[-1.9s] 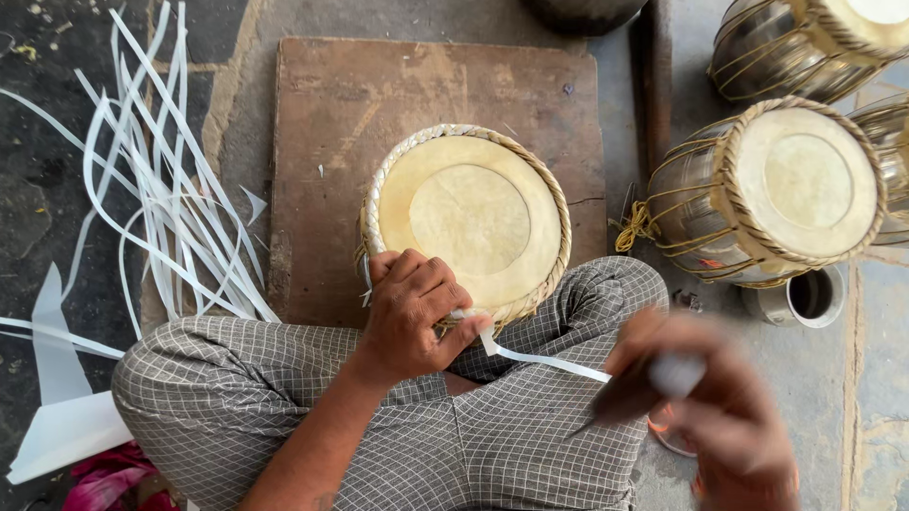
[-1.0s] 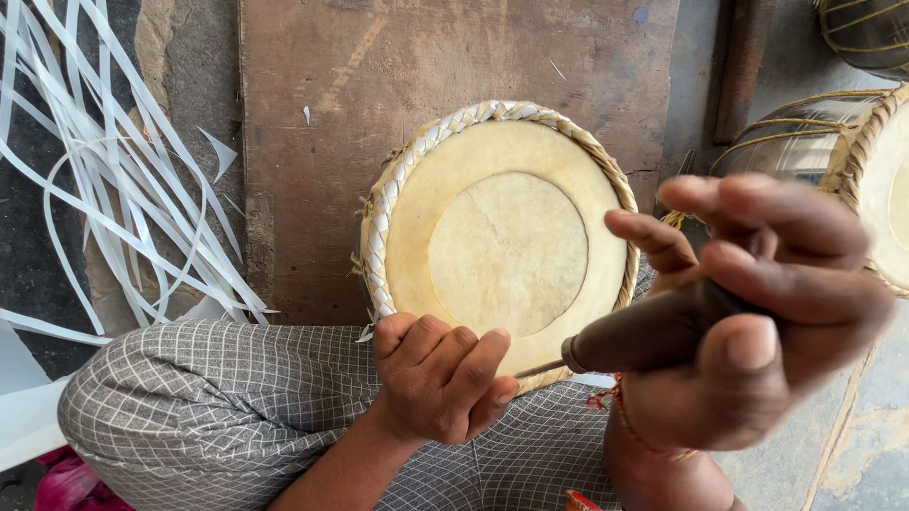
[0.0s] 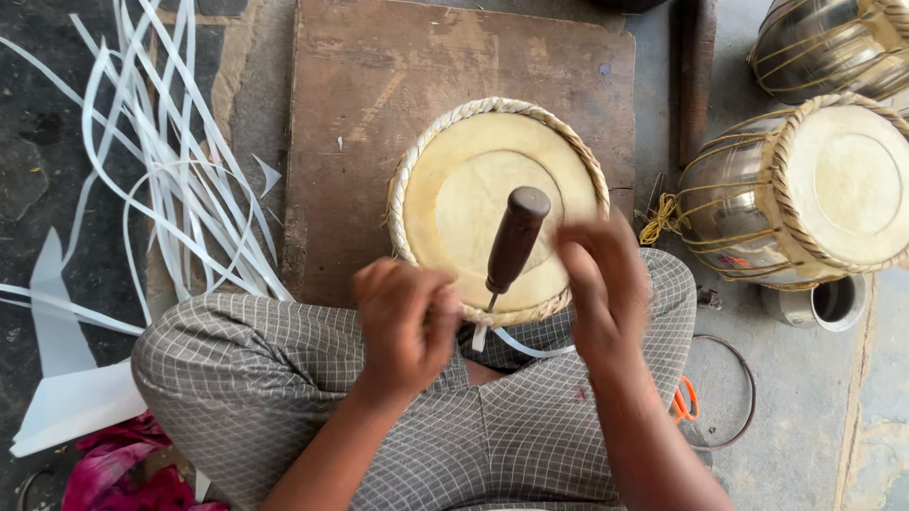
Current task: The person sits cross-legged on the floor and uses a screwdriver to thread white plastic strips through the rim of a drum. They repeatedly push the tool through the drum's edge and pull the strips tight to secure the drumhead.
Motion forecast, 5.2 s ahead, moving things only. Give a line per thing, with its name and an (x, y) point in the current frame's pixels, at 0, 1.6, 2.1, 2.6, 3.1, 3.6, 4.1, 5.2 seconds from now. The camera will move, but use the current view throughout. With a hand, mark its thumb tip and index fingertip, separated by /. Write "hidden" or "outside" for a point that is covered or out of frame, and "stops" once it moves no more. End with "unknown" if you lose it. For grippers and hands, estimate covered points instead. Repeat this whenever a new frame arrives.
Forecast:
wooden-handled screwdriver: (513, 247) (513, 247) (513, 247) (513, 247) (513, 247) (490, 241) (525, 216) (506, 222)
white plastic strip: (479, 338) (506, 383) (491, 380) (472, 378) (475, 415) (441, 414) (476, 398) (451, 393)
left hand: (452, 295)/(447, 287) (412, 314)/(409, 317) unknown
right hand: (576, 259)/(565, 249) (563, 381)/(563, 376) unknown

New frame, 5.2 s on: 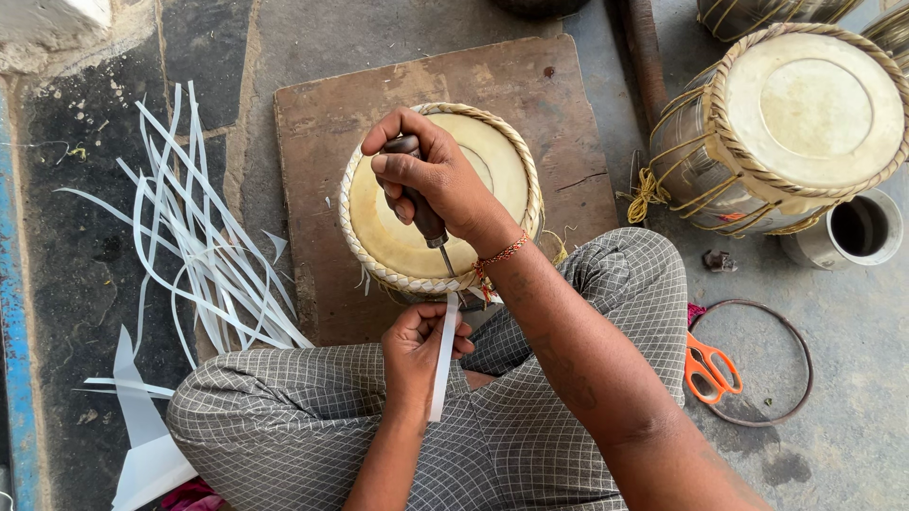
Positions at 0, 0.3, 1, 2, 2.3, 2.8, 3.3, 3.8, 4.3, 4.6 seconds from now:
wooden-handled screwdriver: (423, 207) (418, 210) (432, 218) (526, 224) (502, 486) (520, 491) (520, 491) (520, 491) (584, 261) (486, 222)
white plastic strip: (440, 376) (443, 378) (453, 375) (457, 300) (462, 310) (509, 244) (522, 253) (488, 169) stops
left hand: (452, 314)/(456, 312) (455, 312)/(457, 313) (461, 313)/(450, 311) (468, 317)/(475, 303) (478, 328)/(462, 306) (470, 340)/(469, 323) (476, 326)/(465, 316) (475, 329)/(462, 308) (467, 307)/(458, 297) (469, 288)/(465, 290)
right hand: (377, 159)/(371, 149) (370, 164)/(364, 154) (405, 175)/(401, 167) (504, 223)/(505, 206) (492, 466)/(473, 441) (528, 198)/(536, 185) (470, 305)/(471, 298) (535, 391)/(520, 375) (576, 276)/(585, 221) (515, 192)/(542, 167)

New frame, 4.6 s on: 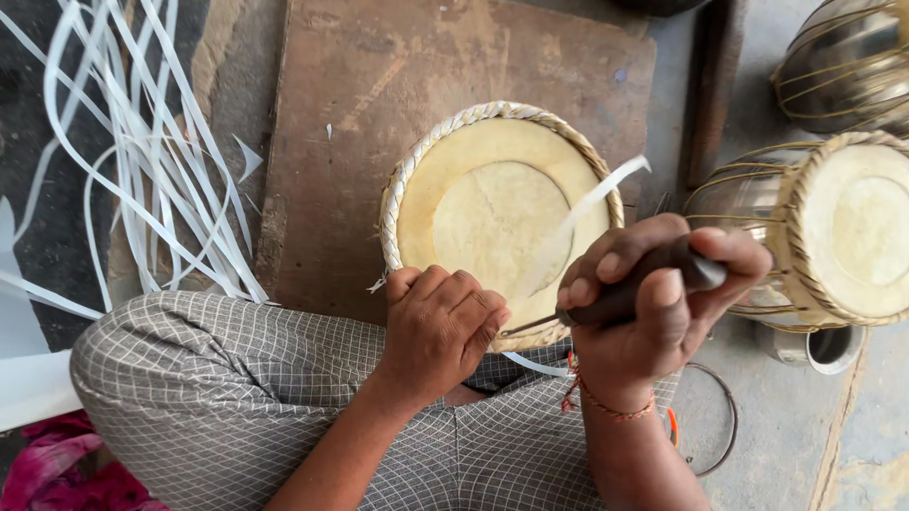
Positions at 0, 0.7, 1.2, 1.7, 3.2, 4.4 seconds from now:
wooden-handled screwdriver: (625, 295) (563, 253) (527, 279) (537, 282) stops
white plastic strip: (540, 368) (540, 368) (540, 368) (492, 353) (448, 397) (451, 389)
left hand: (509, 311)/(497, 307) (498, 291)/(491, 289) (485, 292)/(477, 288) (497, 371)/(479, 373) (480, 405)/(490, 377) (461, 361)/(461, 352)
right hand: (678, 274)/(705, 243) (556, 218)/(598, 197) (548, 257)/(544, 216) (514, 400)/(516, 381) (495, 413)/(498, 398) (447, 461)/(444, 443)

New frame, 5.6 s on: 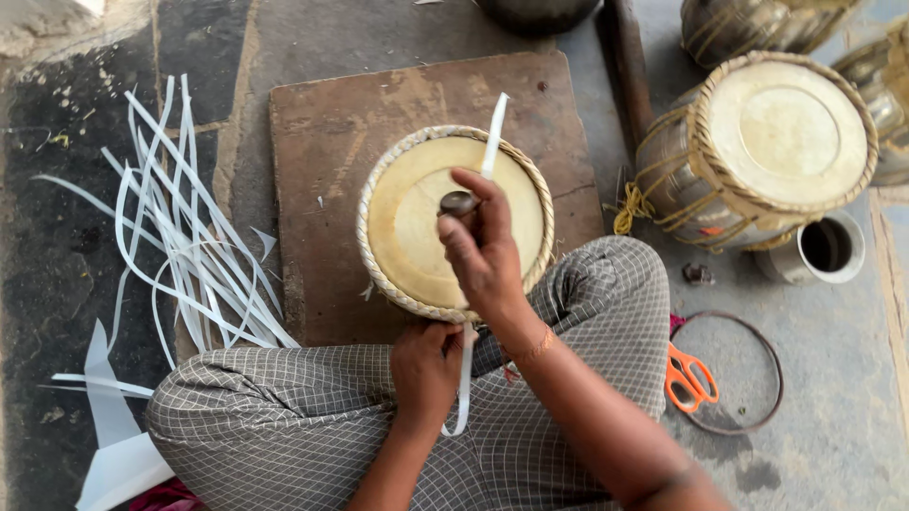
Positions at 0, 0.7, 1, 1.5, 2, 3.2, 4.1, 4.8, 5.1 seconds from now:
wooden-handled screwdriver: (460, 234) (471, 201) (561, 255) (502, 493) (502, 493) (471, 503) (550, 238) (564, 239) (567, 238)
white plastic strip: (464, 390) (483, 365) (558, 309) (533, 250) (579, 195) (486, 184) stops
left hand: (466, 328)/(453, 328) (480, 323)/(493, 305) (481, 320)/(494, 305) (478, 321)/(480, 297) (476, 325)/(481, 302) (499, 334)/(497, 301) (498, 329)/(491, 291) stops
right hand: (445, 222)/(456, 171) (488, 145)/(480, 115) (607, 223)/(574, 202) (525, 395)/(523, 374) (543, 249)/(544, 228) (502, 504)/(485, 476) (607, 200)/(614, 192) (632, 199)/(635, 196) (640, 197)/(643, 195)

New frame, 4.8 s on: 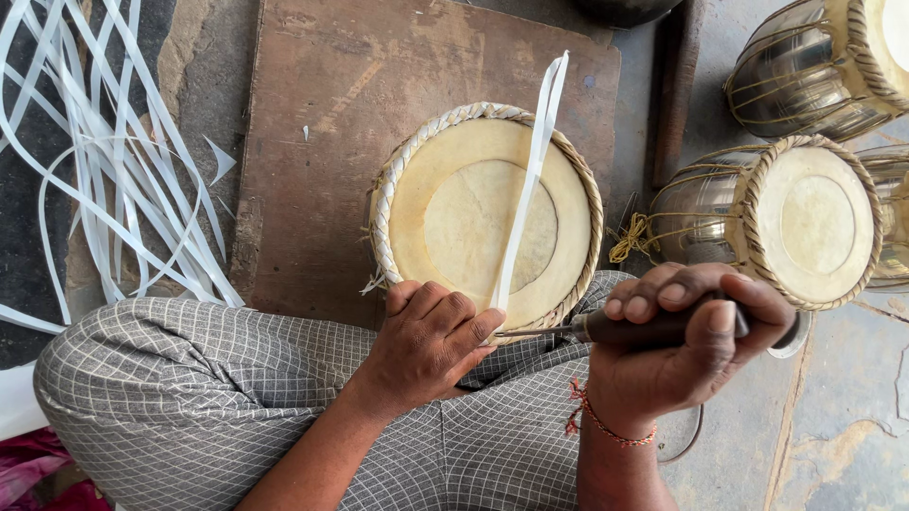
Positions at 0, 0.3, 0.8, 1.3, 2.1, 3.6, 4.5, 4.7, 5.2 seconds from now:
wooden-handled screwdriver: (639, 328) (643, 328) (628, 333) (615, 358) (505, 427) outside (490, 438) (480, 438) (484, 428)
white plastic strip: (531, 182) (531, 182) (531, 182) (531, 182) (531, 182) (466, 321) (403, 241) (405, 249) (434, 238)
left hand: (492, 352)/(500, 318) (492, 351)/(500, 315) (490, 353)/(485, 328) (488, 352)/(480, 335) (487, 310)/(480, 286) (536, 454)/(523, 423) (450, 325)/(427, 322) (448, 326)/(432, 319) (463, 310)/(441, 315)
right hand: (732, 310)/(723, 297) (745, 314)/(733, 300) (649, 335)/(645, 312) (631, 388)/(588, 340) (515, 438)/(509, 392) (529, 459)/(527, 419) (464, 437)/(479, 375) (451, 438)/(461, 374) (462, 424)/(472, 371)

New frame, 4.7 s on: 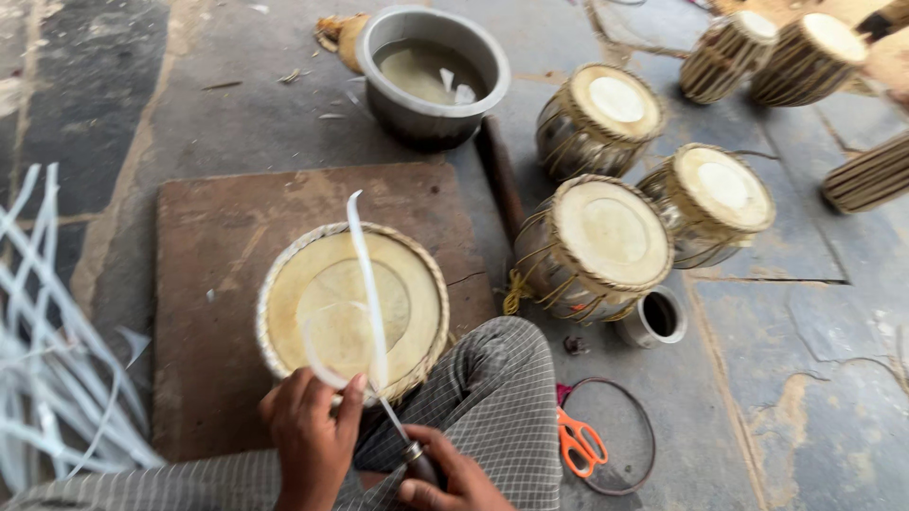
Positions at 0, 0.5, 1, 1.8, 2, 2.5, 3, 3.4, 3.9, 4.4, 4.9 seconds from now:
wooden-handled screwdriver: (419, 463) (430, 454) (428, 453) outside hidden hidden hidden hidden hidden hidden hidden
white plastic strip: (308, 334) (326, 317) (348, 306) (368, 318) (369, 316) (369, 322) (480, 461) (439, 465) (447, 461) (434, 458) (454, 440)
left hand: (361, 380)/(347, 379) (369, 362)/(353, 373) (371, 359)/(355, 364) (383, 376)/(369, 377) (379, 377)/(369, 378) (377, 377)/(368, 378) (378, 380)/(364, 365) (375, 373)/(369, 367) (388, 365)/(366, 363) (380, 353)/(363, 358) (370, 351)/(361, 341)
right hand: (405, 482)/(405, 428) (413, 467)/(416, 423) (410, 469)/(409, 425) outside (426, 492)/(424, 475) (402, 398)/(413, 397) (482, 459)/(494, 454) (418, 407)/(422, 398) (384, 403)/(390, 425) (395, 411)/(413, 437) outside/(492, 492)

